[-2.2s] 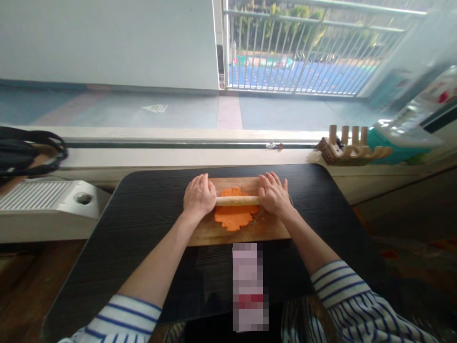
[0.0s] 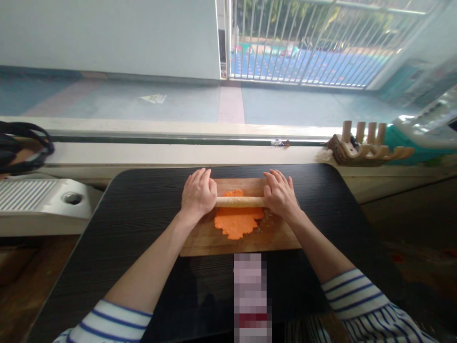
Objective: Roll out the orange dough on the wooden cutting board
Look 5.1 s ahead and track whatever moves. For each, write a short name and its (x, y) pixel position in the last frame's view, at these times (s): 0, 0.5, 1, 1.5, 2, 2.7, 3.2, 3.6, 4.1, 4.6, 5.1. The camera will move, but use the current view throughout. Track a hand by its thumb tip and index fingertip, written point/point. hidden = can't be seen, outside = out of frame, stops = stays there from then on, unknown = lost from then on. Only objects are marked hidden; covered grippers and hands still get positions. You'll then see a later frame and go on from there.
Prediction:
wooden rolling pin: (240, 202) (239, 195) (240, 201) (242, 213) (242, 231) (242, 220) (242, 239) (243, 219) (243, 223) (243, 236) (242, 212)
left hand: (211, 180)/(210, 171) (211, 171)/(212, 167) (213, 184)/(212, 174) (215, 205)/(210, 192) (216, 239)/(211, 215) (219, 221)/(213, 202) (219, 253)/(211, 224) (223, 220)/(212, 200) (222, 225)/(211, 203) (222, 252)/(212, 223) (225, 206)/(214, 191)
right hand: (268, 185)/(264, 174) (268, 176)/(265, 168) (267, 187)/(264, 175) (270, 204)/(267, 190) (273, 233)/(269, 213) (269, 217)/(269, 200) (271, 250)/(271, 225) (266, 214)/(268, 198) (265, 218)/(270, 199) (269, 241)/(272, 217) (262, 201)/(267, 188)

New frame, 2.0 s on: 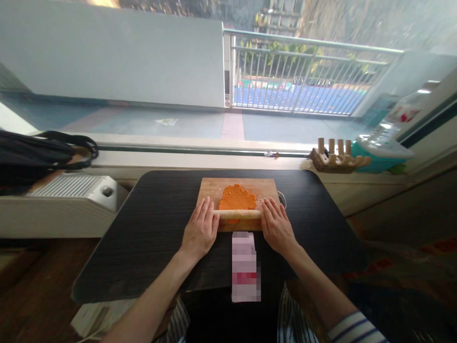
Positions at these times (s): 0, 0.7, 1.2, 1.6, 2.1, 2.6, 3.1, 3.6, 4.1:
wooden rolling pin: (239, 214) (239, 208) (238, 220) (240, 207) (239, 210) (239, 217) (239, 203) (238, 217) (240, 201)
left hand: (218, 218)/(215, 201) (221, 206)/(216, 194) (221, 228)/(215, 207) (224, 205)/(216, 193) (223, 208)/(215, 195) (223, 227)/(216, 207) (226, 195)/(218, 187) (223, 224)/(217, 204) (227, 190)/(218, 183)
right hand: (263, 217)/(260, 203) (260, 205)/(260, 194) (261, 230)/(261, 211) (257, 203)/(260, 194) (257, 206)/(261, 194) (260, 222)/(263, 207) (254, 194)/(259, 186) (257, 221)/(261, 204) (254, 188)/(258, 182)

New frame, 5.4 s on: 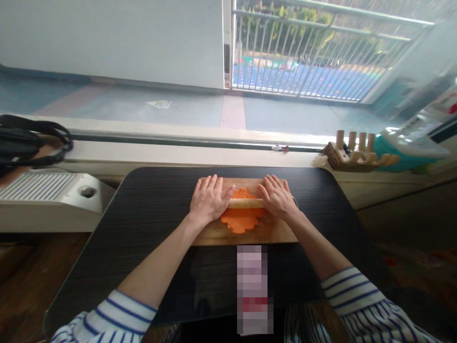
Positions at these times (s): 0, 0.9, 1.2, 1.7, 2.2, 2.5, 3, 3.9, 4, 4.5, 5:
wooden rolling pin: (245, 203) (243, 194) (243, 193) (242, 192) (243, 195) (243, 190) (242, 187) (242, 191) (243, 193) (244, 197) (246, 204)
left hand: (233, 189)/(222, 179) (229, 170)/(223, 170) (228, 166)/(224, 170) (228, 164)/(224, 172) (229, 174)/(225, 179) (225, 165)/(222, 173) (226, 164)/(220, 172) (231, 171)/(224, 178) (232, 173)/(224, 178) (233, 184)/(225, 180) (236, 195)/(225, 184)
right hand: (260, 187)/(264, 179) (262, 171)/(261, 171) (262, 167)/(261, 168) (261, 165)/(260, 171) (260, 173)/(259, 171) (258, 164)/(259, 170) (258, 160)/(259, 166) (258, 168)/(257, 172) (258, 170)/(257, 173) (260, 179)/(258, 175) (262, 192)/(261, 185)

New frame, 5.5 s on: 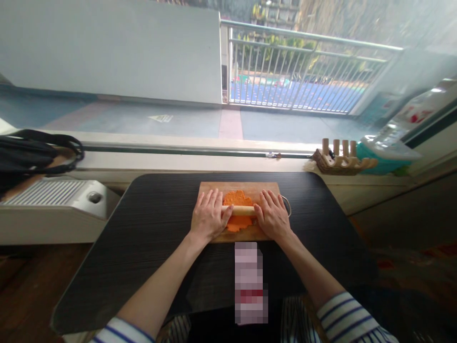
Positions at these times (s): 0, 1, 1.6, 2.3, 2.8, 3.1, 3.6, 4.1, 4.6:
wooden rolling pin: (241, 211) (240, 224) (240, 229) (240, 224) (238, 216) (238, 207) (238, 222) (237, 204) (236, 201)
left hand: (231, 207)/(221, 193) (228, 236)/(220, 212) (221, 239)/(221, 221) (216, 230)/(220, 221) (227, 221)/(220, 202) (226, 200)/(217, 188) (228, 233)/(218, 208) (227, 194)/(217, 184) (225, 188)/(218, 181)
right hand: (256, 206)/(259, 193) (259, 235)/(261, 214) (263, 244)/(261, 224) (267, 228)/(258, 222) (251, 215)/(252, 201) (250, 195)/(252, 186) (252, 225)/(256, 205) (247, 191)/(249, 184) (248, 185)/(249, 181)

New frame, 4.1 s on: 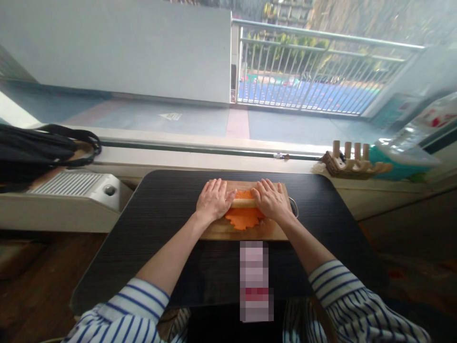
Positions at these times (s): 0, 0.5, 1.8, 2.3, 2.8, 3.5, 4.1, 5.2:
wooden rolling pin: (244, 203) (243, 199) (240, 190) (241, 191) (243, 202) (240, 192) (242, 202) (244, 227)
left hand: (234, 192)/(225, 182) (233, 186)/(226, 179) (229, 164)/(224, 174) (230, 166)/(224, 176) (232, 191)/(225, 184) (230, 172)/(223, 176) (233, 190)/(224, 182) (234, 248)/(224, 217)
right hand: (254, 191)/(257, 183) (256, 185)/(256, 180) (255, 166)/(256, 173) (255, 168)/(257, 175) (255, 189)/(257, 182) (256, 171)/(256, 174) (255, 189)/(255, 186) (258, 246)/(262, 221)

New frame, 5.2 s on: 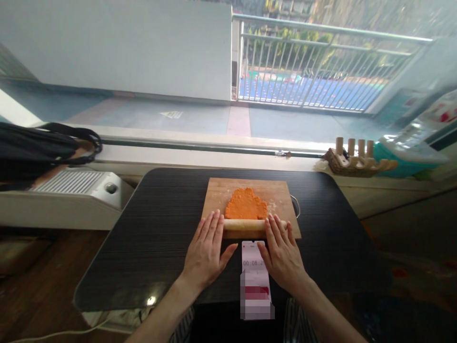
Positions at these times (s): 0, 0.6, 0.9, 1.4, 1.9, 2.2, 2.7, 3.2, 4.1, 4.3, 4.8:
wooden rolling pin: (245, 225) (243, 206) (243, 202) (244, 219) (244, 213) (243, 205) (244, 213) (245, 217) (250, 209) (250, 204) (251, 203)
left hand: (235, 246)/(225, 215) (235, 207)/(225, 191) (235, 197)/(224, 187) (235, 232)/(225, 206) (236, 222)/(224, 199) (236, 203)/(224, 188) (236, 220)/(224, 198) (225, 217)/(223, 205) (237, 205)/(227, 191) (237, 195)/(227, 185) (237, 194)/(229, 185)
right hand: (259, 244)/(263, 219) (254, 204)/(259, 190) (253, 196)/(257, 186) (256, 234)/(262, 209) (256, 222)/(261, 200) (254, 202)/(257, 188) (256, 220)/(261, 199) (268, 223)/(263, 209) (269, 208)/(271, 195) (267, 197)/(270, 188) (268, 196)/(270, 186)

